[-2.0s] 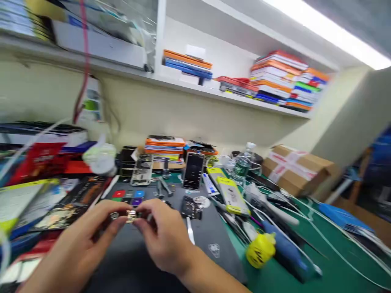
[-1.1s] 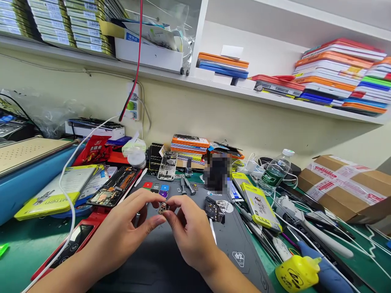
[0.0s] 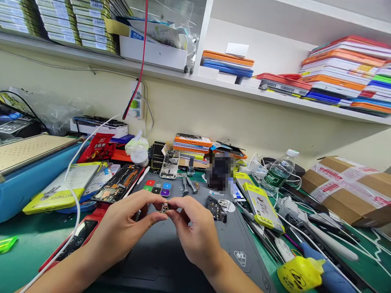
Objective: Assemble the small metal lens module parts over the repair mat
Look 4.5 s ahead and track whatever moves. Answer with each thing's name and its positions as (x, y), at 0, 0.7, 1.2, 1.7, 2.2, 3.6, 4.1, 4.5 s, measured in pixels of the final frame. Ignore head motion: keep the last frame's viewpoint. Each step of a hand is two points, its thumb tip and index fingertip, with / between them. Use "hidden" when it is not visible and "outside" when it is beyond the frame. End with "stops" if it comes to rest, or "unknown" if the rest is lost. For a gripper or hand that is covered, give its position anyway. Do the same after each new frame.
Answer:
left hand: (165, 211)/(166, 204) (164, 211)/(167, 203) (164, 209)/(166, 199) (162, 208)/(167, 197) (161, 207)/(166, 199) (160, 204)/(164, 203) (160, 206)/(172, 193) (158, 207)/(173, 191)

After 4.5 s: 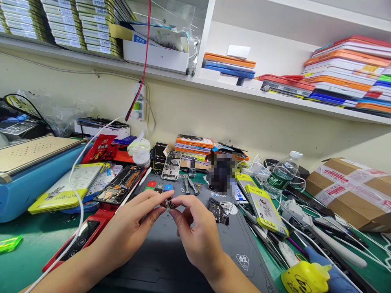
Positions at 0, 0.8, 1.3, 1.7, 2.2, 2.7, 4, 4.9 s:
left hand: (160, 208)/(175, 192) (157, 209)/(176, 191) (157, 208)/(176, 199) (158, 206)/(173, 201) (162, 207)/(173, 201) (161, 206)/(173, 202) (160, 205)/(167, 207) (161, 205)/(167, 207)

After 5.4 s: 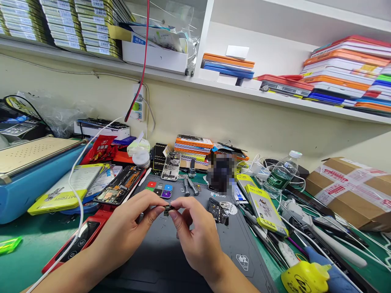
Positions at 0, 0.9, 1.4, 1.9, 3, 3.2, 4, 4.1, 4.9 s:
left hand: (161, 206)/(168, 206) (160, 206)/(166, 209) (161, 206)/(166, 209) (160, 206)/(166, 211) (159, 205)/(157, 217) (157, 206)/(156, 219) (159, 206)/(156, 219) (159, 206)/(156, 218) (160, 208)/(157, 222)
right hand: (173, 211)/(170, 207) (171, 214)/(168, 207) (172, 212)/(168, 206) (172, 213)/(168, 207) (169, 216)/(167, 209) (166, 217)/(166, 210) (167, 216)/(168, 210) stops

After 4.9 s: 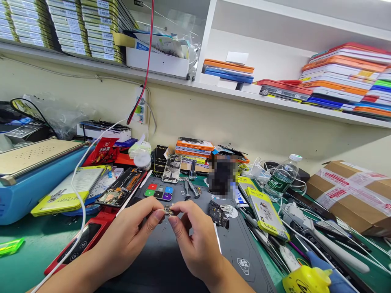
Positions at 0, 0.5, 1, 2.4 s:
left hand: (161, 211)/(158, 224) (162, 210)/(160, 221) (161, 208)/(169, 199) (163, 209)/(161, 215)

